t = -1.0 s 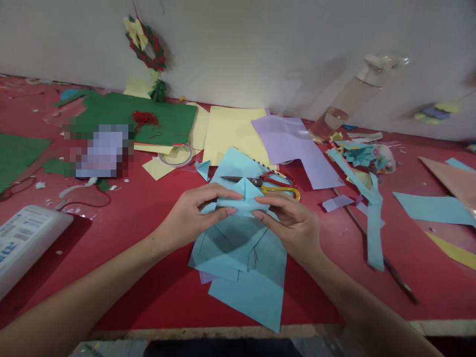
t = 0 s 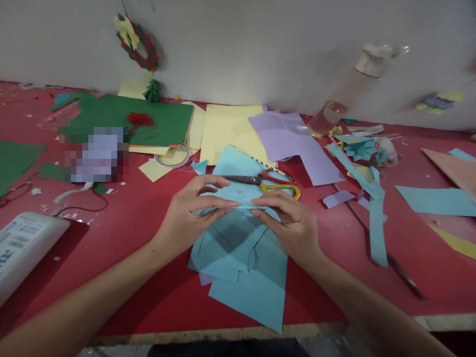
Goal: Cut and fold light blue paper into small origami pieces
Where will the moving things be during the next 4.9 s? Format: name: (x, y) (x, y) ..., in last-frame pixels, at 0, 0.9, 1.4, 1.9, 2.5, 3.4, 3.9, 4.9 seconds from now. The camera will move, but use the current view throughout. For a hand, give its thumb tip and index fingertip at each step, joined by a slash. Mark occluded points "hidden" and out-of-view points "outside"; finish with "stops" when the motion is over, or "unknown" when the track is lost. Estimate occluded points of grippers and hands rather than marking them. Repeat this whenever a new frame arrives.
small folded light blue origami paper: (243, 205) (242, 201) (243, 203) (242, 199) (241, 201) (245, 219) (248, 213) (242, 215)
left hand: (231, 205)/(241, 207) (233, 208)/(239, 205) (231, 207)/(235, 208) (223, 200)/(225, 204) (214, 196)/(222, 204) (241, 215)/(245, 214) (243, 221)/(241, 207) (239, 218)/(238, 215)
right hand: (254, 210)/(250, 203) (251, 210)/(249, 203) (253, 208)/(250, 205) (256, 204)/(257, 203) (257, 204)/(258, 204) (250, 211)/(252, 195) (256, 201)/(262, 215) (247, 209)/(260, 220)

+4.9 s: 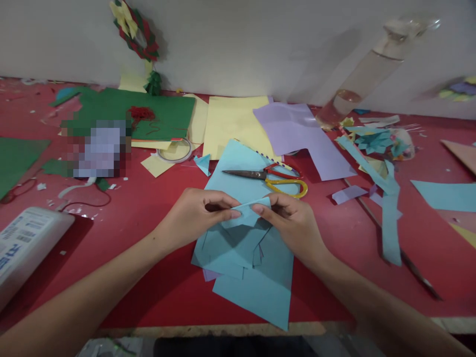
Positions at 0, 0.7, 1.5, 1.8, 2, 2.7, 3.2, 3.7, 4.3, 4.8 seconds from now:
small folded light blue origami paper: (246, 211) (249, 216) (247, 221) (246, 223) (247, 224) (246, 223) (250, 214) (251, 212) (251, 209) (251, 215)
left hand: (243, 214)/(242, 211) (246, 217)/(240, 216) (246, 217)/(241, 225) (248, 219)/(237, 227) (247, 218)/(238, 226) (246, 218)/(242, 225) (248, 216)/(242, 217) (245, 212)/(241, 217) (241, 206)/(243, 210) (244, 212)/(246, 212)
right hand: (252, 205)/(265, 216) (256, 203)/(268, 219) (251, 209)/(252, 213) (254, 204)/(253, 216) (256, 204)/(249, 213) (250, 209)/(249, 213) (256, 202)/(253, 204) (259, 199)/(256, 201) (262, 196)/(260, 195) (257, 200)/(254, 200)

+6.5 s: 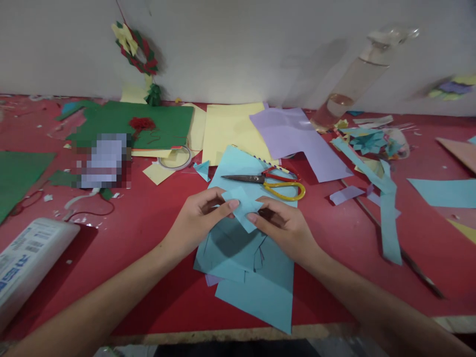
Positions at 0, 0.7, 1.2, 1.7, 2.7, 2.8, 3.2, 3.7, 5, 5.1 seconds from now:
small folded light blue origami paper: (242, 207) (243, 218) (236, 219) (244, 209) (246, 207) (247, 208) (248, 208) (245, 216) (244, 197) (245, 196)
left hand: (240, 201)/(235, 206) (235, 201)/(234, 200) (255, 228)/(251, 217) (244, 224)/(244, 200) (240, 212)/(235, 213) (237, 205)/(242, 201) (217, 204)/(243, 193) (224, 211)/(240, 221) (239, 208)/(237, 205) (238, 208)/(237, 202)
right hand: (247, 215)/(254, 218) (261, 222)/(247, 222) (254, 216)/(254, 217) (261, 201)/(257, 200) (256, 206)/(260, 201) (258, 205)/(260, 198) (258, 203)/(259, 194) (251, 212)/(253, 198) (256, 203)/(262, 211) (258, 202)/(266, 210)

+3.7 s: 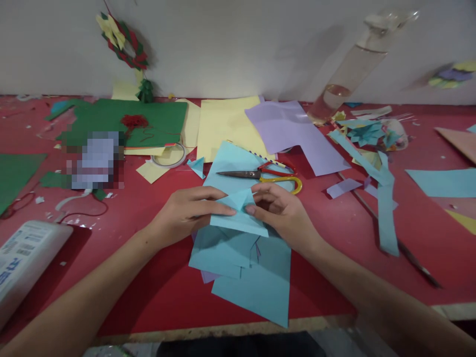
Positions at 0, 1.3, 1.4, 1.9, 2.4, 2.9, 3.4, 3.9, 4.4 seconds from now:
small folded light blue origami paper: (239, 212) (239, 192) stops
left hand: (218, 208)/(234, 217) (234, 204)/(232, 201) (232, 204)/(231, 198) (235, 203)/(232, 200) (234, 202)/(229, 202) (235, 202)/(225, 204) (235, 203)/(228, 184) (234, 206)/(229, 195) (236, 201)/(226, 191)
right hand: (246, 208)/(248, 194) (250, 199)/(257, 206) (252, 198)/(261, 206) (252, 197)/(260, 203) (250, 196)/(262, 203) (250, 200)/(265, 203) (248, 203)/(258, 200) (248, 206)/(254, 207) (253, 197)/(261, 191)

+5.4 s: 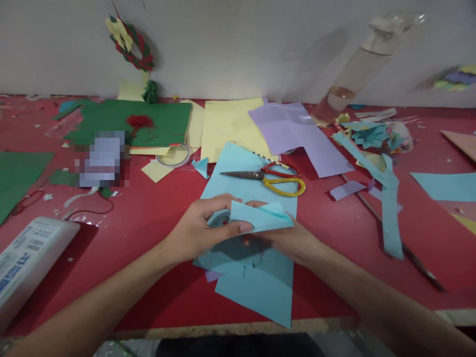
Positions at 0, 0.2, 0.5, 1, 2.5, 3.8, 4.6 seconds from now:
small folded light blue origami paper: (257, 215) (250, 206) (246, 206) (236, 215) (242, 200) (244, 200) (244, 195)
left hand: (251, 226)/(248, 228) (244, 216)/(239, 219) (243, 215)/(236, 220) (248, 208)/(249, 220) (238, 200)/(233, 188) (228, 198)/(238, 194) (239, 200)/(241, 183)
right hand: (242, 227)/(240, 219) (276, 187)/(260, 204) (259, 207)/(264, 211) (251, 215)/(252, 211) (249, 208)/(253, 206) (254, 204)/(260, 205) (256, 196)/(261, 198)

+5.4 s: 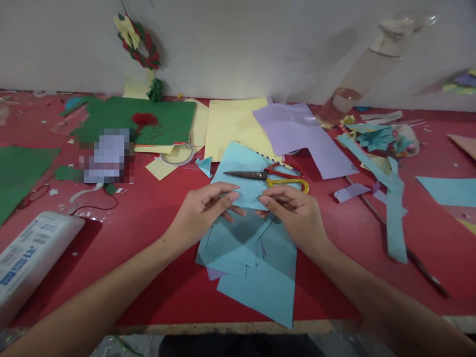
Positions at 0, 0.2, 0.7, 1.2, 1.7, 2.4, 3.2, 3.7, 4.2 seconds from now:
left hand: (240, 192)/(244, 191) (238, 188)/(245, 190) (236, 187)/(242, 185) (236, 190)/(236, 201) (242, 200)/(244, 206) (249, 213)/(247, 196) (249, 209)/(248, 194) (237, 195)/(237, 185) (234, 195)/(238, 186)
right hand: (259, 198)/(260, 197) (256, 202)/(261, 200) (258, 198)/(258, 205) (255, 200)/(259, 202) (251, 209)/(261, 216) (254, 203)/(263, 213) (250, 210)/(254, 211) (257, 200)/(263, 198) (259, 198)/(264, 195)

